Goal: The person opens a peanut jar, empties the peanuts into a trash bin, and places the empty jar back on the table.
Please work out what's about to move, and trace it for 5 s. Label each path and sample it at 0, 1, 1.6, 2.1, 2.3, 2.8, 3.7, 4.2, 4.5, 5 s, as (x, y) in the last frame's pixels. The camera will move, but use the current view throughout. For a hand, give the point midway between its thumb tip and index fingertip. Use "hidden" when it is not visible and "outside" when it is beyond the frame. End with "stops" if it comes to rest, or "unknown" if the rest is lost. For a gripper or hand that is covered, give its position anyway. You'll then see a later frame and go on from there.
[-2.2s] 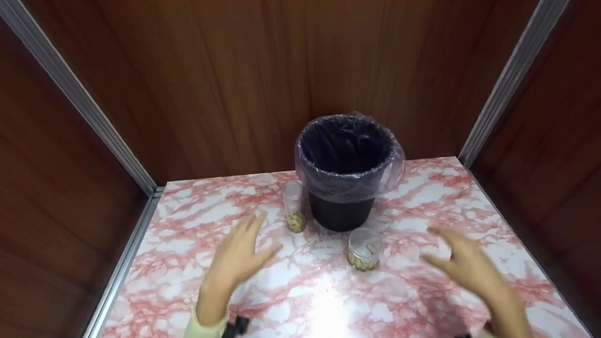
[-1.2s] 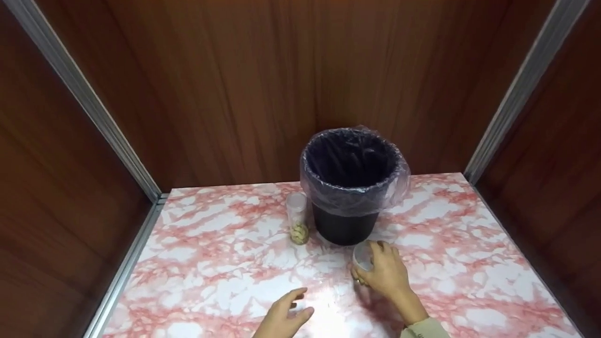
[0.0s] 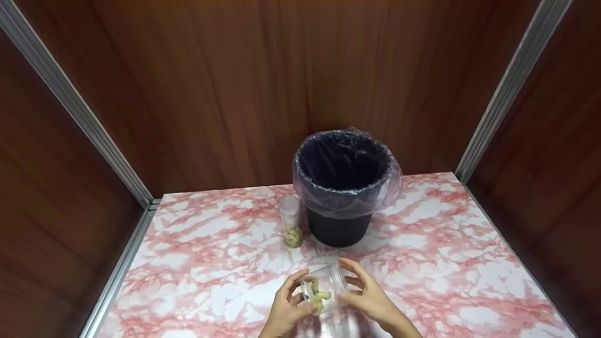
wide clear jar lid: (338, 283) (338, 286) (340, 291) (341, 292) (350, 286) (403, 262) (415, 255) (414, 257) hidden hidden
right hand: (343, 268) (344, 265) (345, 268) (346, 282) (358, 277) (403, 255) (414, 253) (413, 203) (384, 188) (369, 188)

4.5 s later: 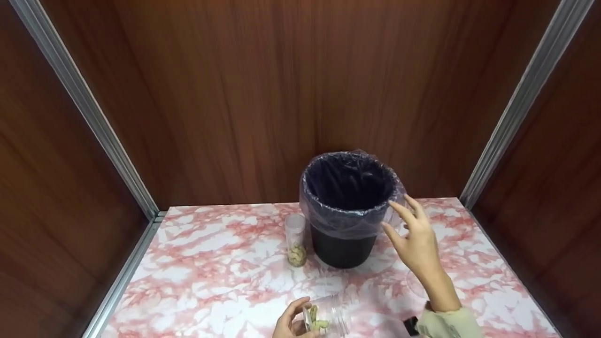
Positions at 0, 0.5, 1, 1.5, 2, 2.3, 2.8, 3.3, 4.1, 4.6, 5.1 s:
short wide clear jar: (325, 317) (324, 317) (320, 278) (308, 224) (316, 176) (318, 174) (318, 178) (321, 177) (280, 178) (256, 217) (259, 249)
left hand: (317, 308) (317, 308) (312, 276) (298, 219) (313, 169) (316, 164) (317, 167) (319, 167) (282, 181) (262, 220) (262, 247)
right hand: (390, 210) (374, 209) stops

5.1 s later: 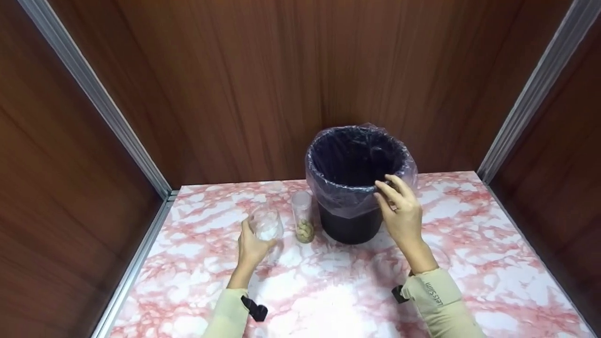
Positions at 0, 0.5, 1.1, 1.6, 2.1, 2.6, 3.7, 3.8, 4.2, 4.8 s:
short wide clear jar: (266, 226) (274, 238) stops
tall narrow clear jar: (302, 218) (302, 218) (302, 218) (302, 218) (300, 226) (306, 227) (344, 256) (344, 256) (341, 249) (339, 245)
small clear jar lid: (301, 198) (301, 198) (301, 198) (301, 198) hidden hidden (379, 249) (379, 250) (378, 246) (378, 240)
left hand: (269, 224) (278, 236) (272, 250) (287, 255) (313, 279) (311, 279) (318, 253) (319, 252) (319, 243) (318, 236)
right hand: (381, 185) (381, 185) (383, 185) (319, 217) (296, 201) (302, 206) (375, 245) (375, 246) (381, 233) (382, 233)

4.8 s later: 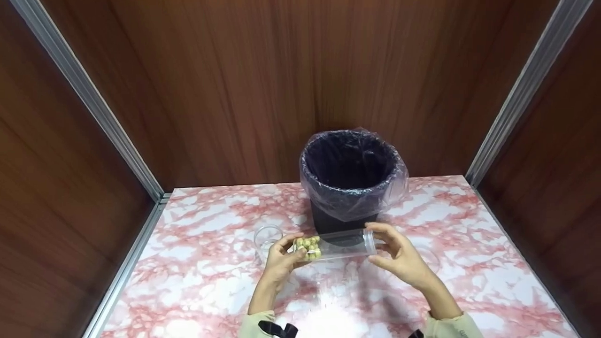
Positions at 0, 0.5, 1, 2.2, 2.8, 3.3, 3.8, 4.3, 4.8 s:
tall narrow clear jar: (332, 246) (332, 247) (333, 250) (324, 256) (324, 261) (323, 263) (320, 265) (319, 268) (308, 222)
small clear jar lid: (370, 241) (370, 241) (372, 244) (436, 257) (467, 279) (466, 281) stops
left hand: (311, 238) (310, 242) (311, 246) (301, 251) (301, 256) (300, 257) (298, 261) (297, 262) (282, 226)
right hand: (374, 235) (370, 234) (376, 230) (434, 251) (466, 272) (461, 268) (404, 196) (382, 184) (382, 183)

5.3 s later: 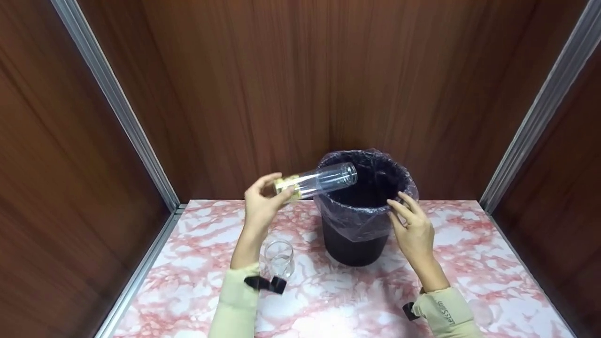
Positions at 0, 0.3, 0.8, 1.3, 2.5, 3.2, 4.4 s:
tall narrow clear jar: (316, 182) (319, 178) (320, 182) (322, 181) (284, 153) (302, 189) (317, 256)
left hand: (292, 181) (300, 171) (304, 171) (306, 170) (287, 173) (312, 208) (325, 265)
right hand: (394, 203) (394, 204) (394, 204) (394, 204) (394, 204) (396, 207) (417, 267)

